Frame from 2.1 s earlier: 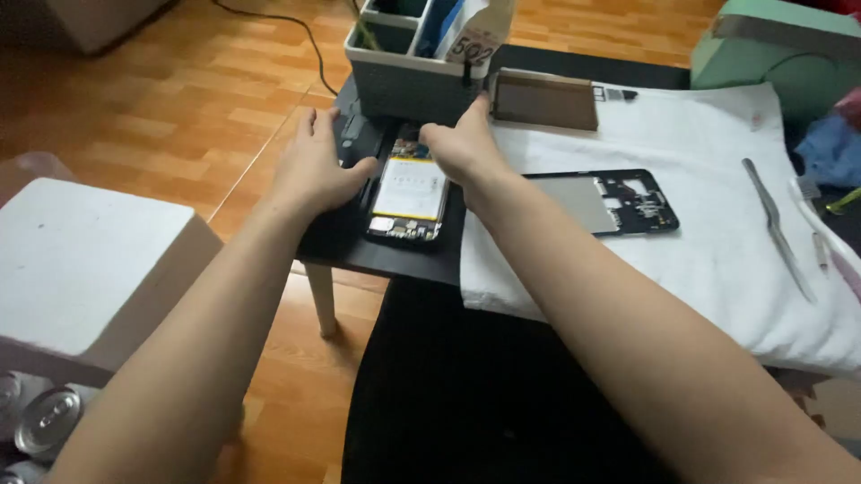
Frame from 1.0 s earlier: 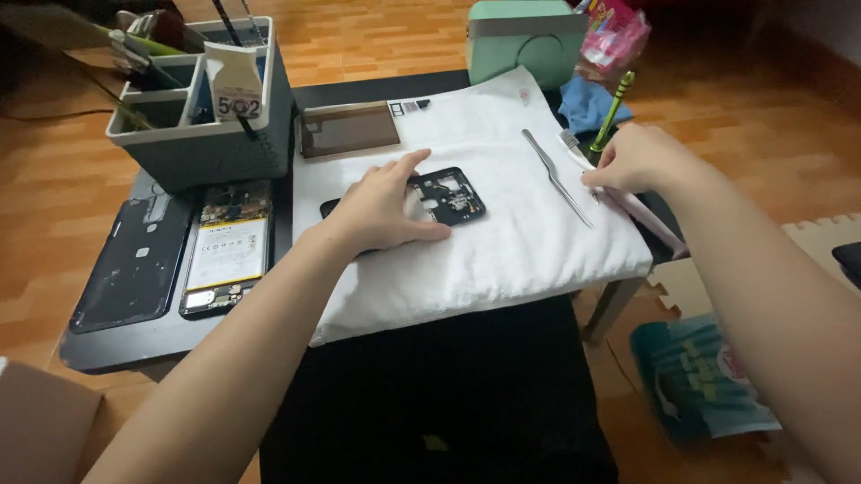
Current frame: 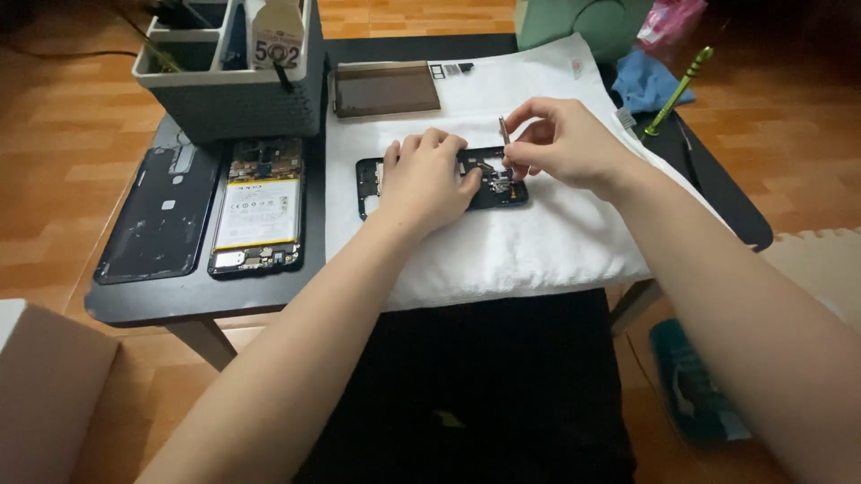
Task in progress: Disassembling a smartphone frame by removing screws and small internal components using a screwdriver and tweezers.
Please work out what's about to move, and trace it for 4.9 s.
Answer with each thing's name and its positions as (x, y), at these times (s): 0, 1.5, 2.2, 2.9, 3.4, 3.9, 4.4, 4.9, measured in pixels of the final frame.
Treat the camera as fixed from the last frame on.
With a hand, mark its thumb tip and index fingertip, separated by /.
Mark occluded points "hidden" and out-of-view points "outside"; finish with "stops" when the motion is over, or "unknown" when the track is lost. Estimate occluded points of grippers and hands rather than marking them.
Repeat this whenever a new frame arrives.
small metal screwdriver: (506, 145) (496, 183) (492, 186) (490, 185) stops
right hand: (509, 158)/(499, 136) (500, 168)/(494, 161) stops

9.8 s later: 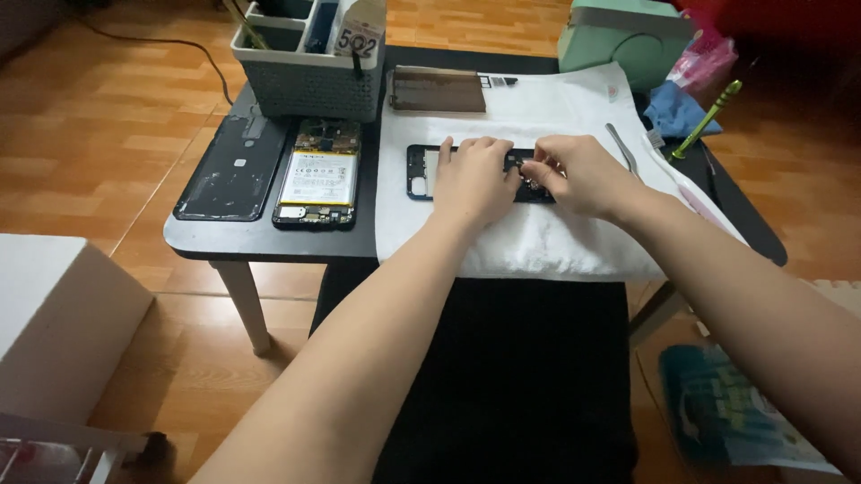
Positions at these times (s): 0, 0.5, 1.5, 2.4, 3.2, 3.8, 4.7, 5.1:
left hand: (509, 174)/(509, 148) (508, 174)/(508, 147) (508, 174)/(507, 149) (508, 175)/(508, 148) (508, 174)/(509, 148) (510, 174)/(508, 149) (509, 175)/(509, 145) (524, 193)/(527, 186)
right hand: (526, 165)/(539, 176) (527, 167)/(536, 179) (531, 164)/(530, 172) (537, 172)/(535, 174) (538, 170)/(542, 172) (526, 169)/(520, 168) (532, 171)/(522, 152) (542, 172)/(524, 159)

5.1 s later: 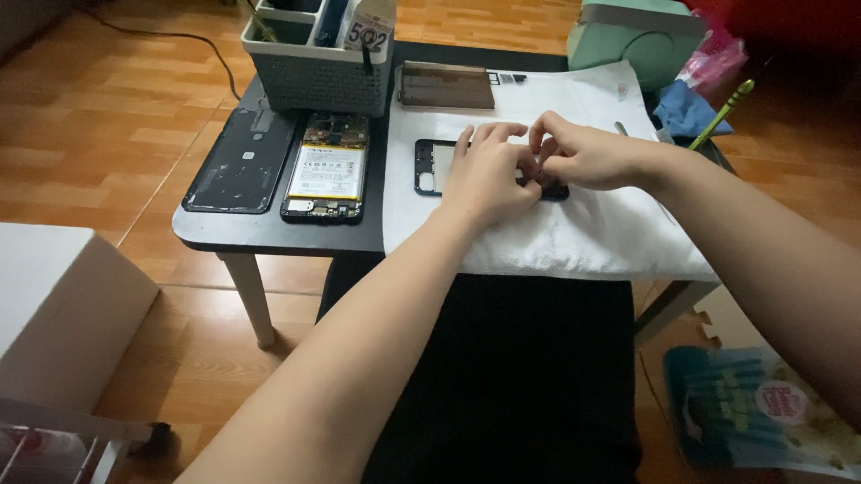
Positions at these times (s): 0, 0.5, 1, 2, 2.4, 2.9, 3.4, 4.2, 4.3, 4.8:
small metal screwdriver: (537, 163) (539, 160) (563, 157) (589, 158) (586, 157) (604, 161) (595, 155) (583, 155) (586, 156) (579, 158)
left hand: (533, 190)/(535, 183) (533, 183)/(532, 180) (532, 180)/(532, 179) (481, 101)/(477, 94) (476, 90)/(472, 96) (490, 97)/(478, 102) (466, 106)/(486, 107) (504, 158)/(506, 145) stops
right hand: (551, 168)/(533, 155) (545, 160)/(531, 151) (570, 154)/(563, 137) (575, 154)/(575, 157) (576, 157)/(571, 157) (595, 154)/(585, 162) (589, 140)/(585, 158) (570, 139)/(575, 166) (573, 138)/(575, 165) (567, 141)/(570, 162)

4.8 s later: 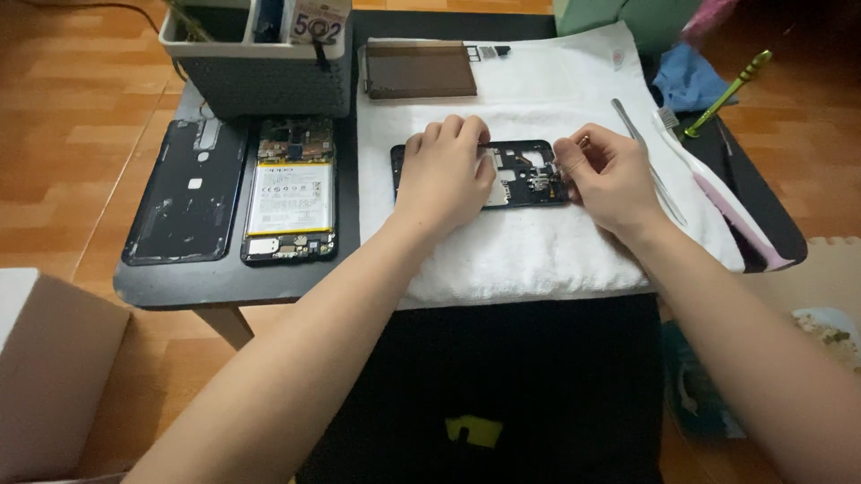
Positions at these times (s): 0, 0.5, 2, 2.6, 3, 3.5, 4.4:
small metal screwdriver: (569, 157) (557, 158) (546, 163) (548, 155) (549, 158) (565, 168) (592, 163)
left hand: (482, 163)/(483, 143) (480, 163)/(482, 141) (480, 162)/(481, 141) (480, 165)/(481, 142) (479, 166)/(481, 142) (504, 170)/(506, 155) (563, 182)/(555, 173)
right hand: (555, 139)/(559, 161) (548, 143)/(580, 178) (542, 153)/(541, 168) (547, 158)/(541, 153) (545, 147)/(549, 165) (572, 166)/(561, 155) (593, 162)/(593, 141)

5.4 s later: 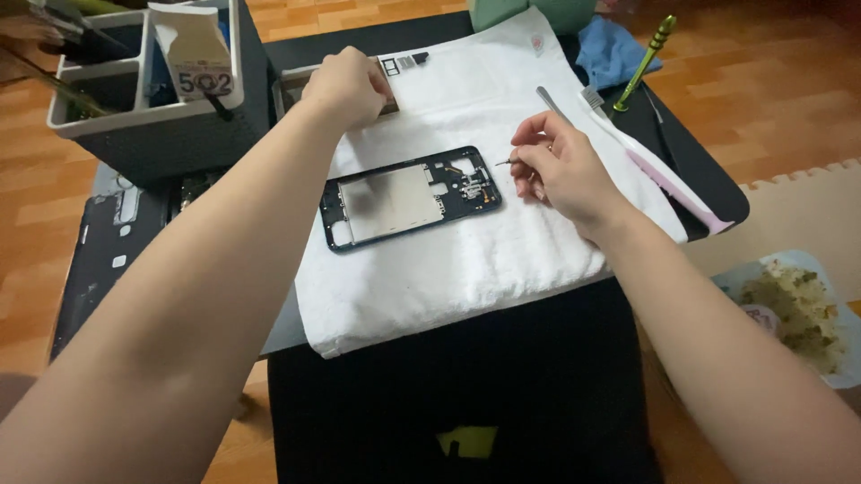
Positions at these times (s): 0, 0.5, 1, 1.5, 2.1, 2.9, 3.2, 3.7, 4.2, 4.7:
small metal screwdriver: (518, 160) (515, 161) (512, 161) (514, 161) (516, 163) (543, 151) (544, 151) (543, 151) (511, 161) (539, 153)
black phone mid-frame with silver plate: (409, 198) (409, 198) (409, 198) (409, 193) (402, 195) (403, 191) (397, 187) (396, 186) (420, 208) (398, 185)
left hand: (372, 100)/(389, 103) (337, 99)/(378, 88) (463, 193)/(461, 182) (460, 192)/(452, 186) (473, 179)/(473, 175) (505, 176)/(501, 178) (499, 181)/(501, 179) (480, 195)/(493, 184) (481, 198)/(470, 169) (476, 195)/(497, 173)

